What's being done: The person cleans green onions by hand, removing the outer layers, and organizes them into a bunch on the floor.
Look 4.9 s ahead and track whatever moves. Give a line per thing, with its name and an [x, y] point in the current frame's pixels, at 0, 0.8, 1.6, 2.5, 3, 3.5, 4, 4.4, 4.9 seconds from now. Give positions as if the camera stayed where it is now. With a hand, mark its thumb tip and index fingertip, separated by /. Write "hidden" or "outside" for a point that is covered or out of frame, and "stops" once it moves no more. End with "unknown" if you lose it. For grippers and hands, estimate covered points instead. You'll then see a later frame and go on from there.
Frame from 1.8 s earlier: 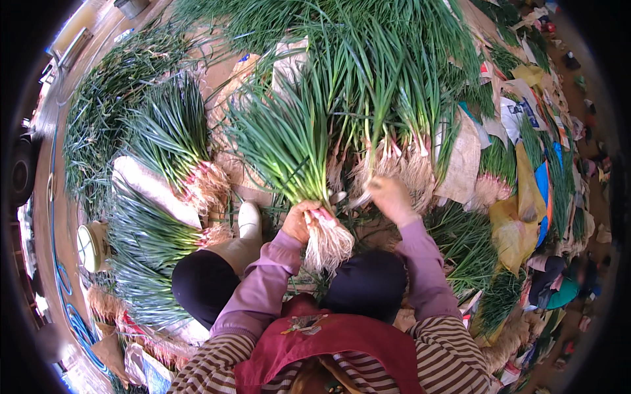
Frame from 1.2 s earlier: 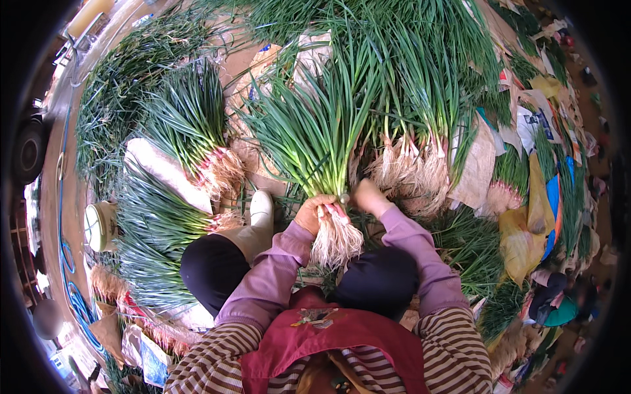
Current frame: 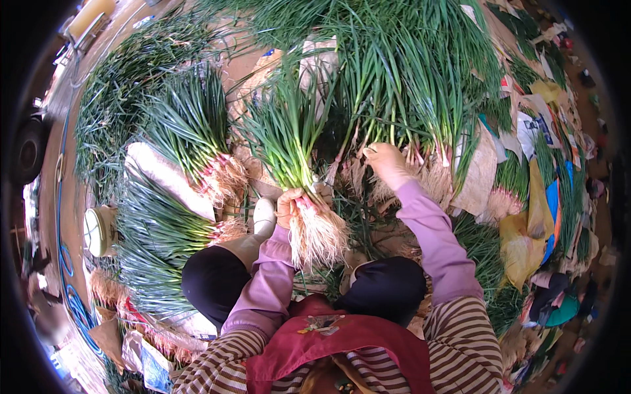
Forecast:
bunch of green onions: [292, 169] [289, 168] [306, 176] [284, 172] [291, 175] [294, 180] [302, 175] [311, 174] [316, 182]
single green onion: [353, 123] [353, 123] [337, 149] hidden hidden hidden hidden hidden hidden
single green onion: hidden hidden hidden [346, 125] [312, 154] [311, 161] hidden hidden hidden
single green onion: hidden hidden hidden hidden hidden hidden hidden [411, 124] [358, 172]
left hand: [302, 190]/[315, 190] [304, 192]/[312, 199] [316, 203]/[326, 213] [301, 196]/[315, 182] [305, 197]/[317, 197] [306, 202]/[322, 202] [318, 209]/[329, 212] [324, 204]/[332, 215] [329, 207]/[333, 215]
right hand: [364, 147]/[371, 153] [342, 151]/[348, 159] [338, 179]/[338, 182] [349, 156]/[353, 152] [319, 177]/[319, 177] [331, 186]/[336, 184] [480, 228]/[478, 229] [420, 161]/[425, 155] [359, 187]/[359, 195]

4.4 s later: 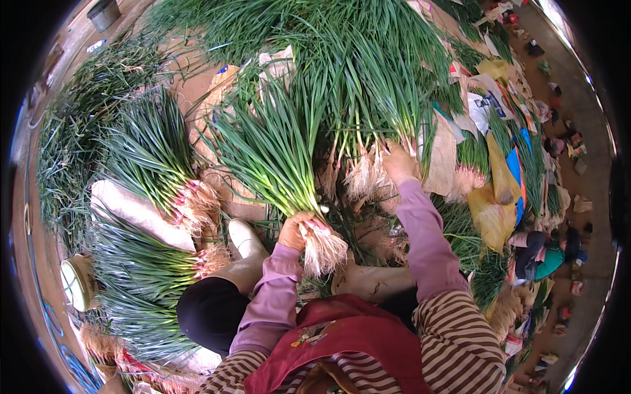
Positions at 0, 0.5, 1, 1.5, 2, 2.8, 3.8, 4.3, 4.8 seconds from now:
bunch of green onions: [290, 185] [297, 192] [278, 189] [278, 188] [282, 198] [295, 199] [295, 202] [293, 205] [259, 194]
single green onion: [375, 123] [335, 176] [302, 160] hidden hidden hidden hidden hidden hidden
single green onion: hidden hidden hidden [371, 112] [318, 176] [319, 175] hidden hidden hidden
left hand: [308, 213]/[318, 221] [313, 215]/[320, 221] [289, 223]/[306, 207] [295, 214]/[310, 205] [299, 221]/[317, 204] [313, 223]/[326, 217] [312, 223]/[326, 227] [307, 226]/[322, 219] [267, 220]/[284, 199]
right hand: [389, 156]/[391, 150] [338, 190]/[338, 197] [330, 217]/[334, 216] [394, 144]/[385, 150] [342, 221]/[341, 224] [346, 236]/[350, 230] [341, 200]/[338, 200] [344, 215]/[345, 216] [380, 221]/[380, 224]

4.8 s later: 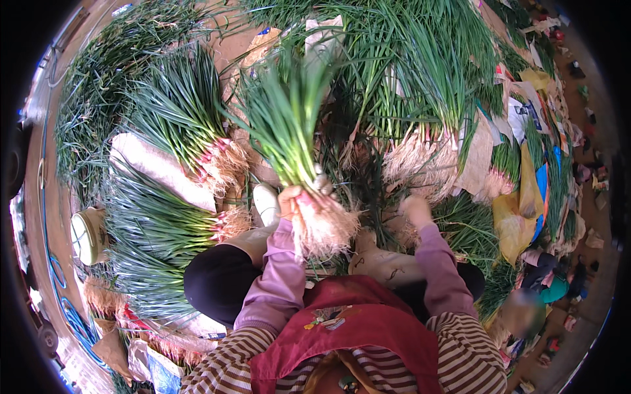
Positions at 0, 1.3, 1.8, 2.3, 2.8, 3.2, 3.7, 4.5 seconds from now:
bunch of green onions: [295, 160] [328, 164] [332, 174] [329, 172] [343, 165] [344, 171] [342, 172] [341, 176]
single green onion: hidden hidden hidden hidden [427, 120] [384, 161] hidden hidden
left hand: [300, 189]/[321, 169] [332, 189]/[348, 189] [340, 202]/[358, 195] [336, 205]/[355, 195] [347, 199]/[363, 187] [351, 197]/[367, 192] [347, 206]/[365, 190] [350, 203]/[362, 207]
right hand: [409, 207]/[408, 210] [365, 206]/[366, 203] [364, 164]/[360, 166] [379, 225]/[379, 221] [425, 152]/[426, 151] [389, 183]/[386, 188] [382, 209]/[386, 207] [374, 186]/[380, 191]

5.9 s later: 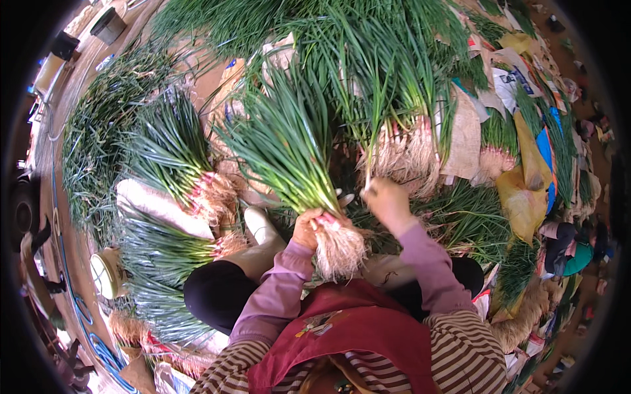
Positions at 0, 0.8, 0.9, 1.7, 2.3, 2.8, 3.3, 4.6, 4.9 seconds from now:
single green onion: [373, 143] [337, 172] [335, 172] hidden hidden hidden hidden hidden hidden
left hand: [318, 209]/[337, 193] [317, 209]/[331, 217] [318, 208]/[332, 217] [306, 215]/[321, 218] [297, 215]/[319, 204] [312, 211]/[328, 215] [309, 212]/[329, 194] [321, 211]/[337, 210] [315, 215]/[338, 199]
right hand: [371, 189]/[372, 186] [378, 151]/[382, 143] [388, 143]/[393, 133] [331, 200]/[336, 201] [320, 195]/[316, 185] [357, 215]/[358, 203] [479, 220]/[480, 221] [358, 175]/[359, 180] [412, 176]/[407, 189]

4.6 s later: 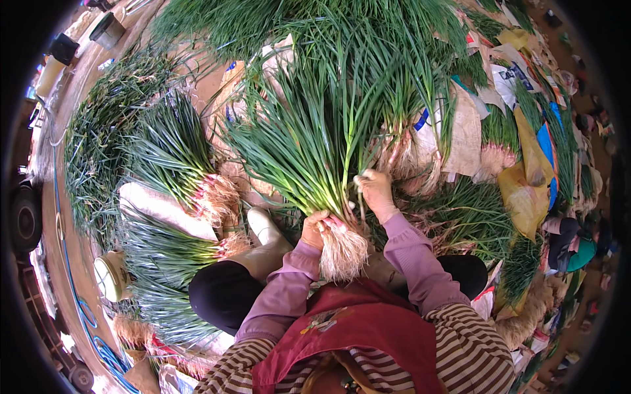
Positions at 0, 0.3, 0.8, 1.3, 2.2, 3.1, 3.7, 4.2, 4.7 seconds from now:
bunch of green onions: [315, 185] [311, 188] [310, 190] [310, 194] [295, 188] [308, 192] [302, 196] [279, 191] [279, 192]
single green onion: hidden hidden [394, 148] [336, 170] hidden hidden hidden hidden hidden
left hand: [322, 212]/[338, 211] [317, 215]/[339, 199] [311, 215]/[334, 199] [308, 216]/[325, 214] [302, 216]/[322, 198] [310, 218]/[331, 206] [303, 225]/[331, 207] [276, 230]/[300, 198] [275, 226]/[298, 192]
right hand: [359, 176]/[360, 180] [412, 175]/[407, 188] [404, 165]/[413, 164] [340, 187]/[343, 191] [387, 154]/[392, 152] [346, 179]/[339, 182] [349, 170]/[339, 177] [362, 190]/[367, 169] [360, 201]/[351, 208]

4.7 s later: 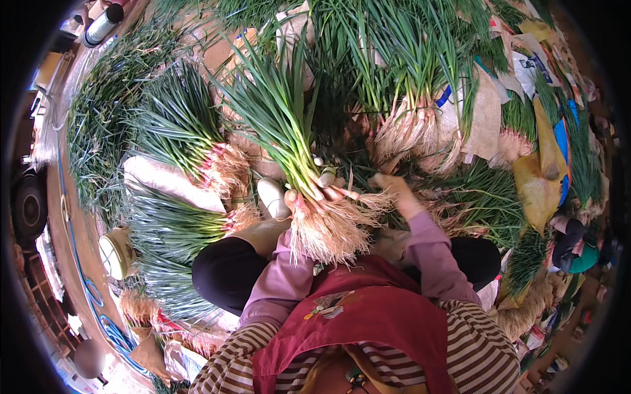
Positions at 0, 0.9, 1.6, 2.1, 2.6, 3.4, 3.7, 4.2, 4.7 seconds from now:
bunch of green onions: [298, 160] [309, 152] [323, 156] [323, 156] [309, 156] [325, 165] [327, 165] [306, 163] [308, 162]
single green onion: hidden hidden hidden hidden [407, 80] [367, 144] [361, 144] hidden hidden
left hand: [292, 197]/[319, 161] [318, 189]/[341, 169] [323, 182]/[345, 172] [317, 188]/[340, 172] [314, 190]/[337, 168] [326, 192]/[350, 177] [326, 191]/[348, 176] [304, 195]/[335, 170] [305, 195]/[336, 169]
right hand: [380, 174]/[370, 181] [384, 204]/[386, 206] [370, 171]/[370, 173] [381, 165]/[388, 167] [406, 103]/[406, 102] [371, 174]/[370, 177] [364, 169]/[365, 175] [376, 116]/[385, 125] [371, 206]/[371, 203]

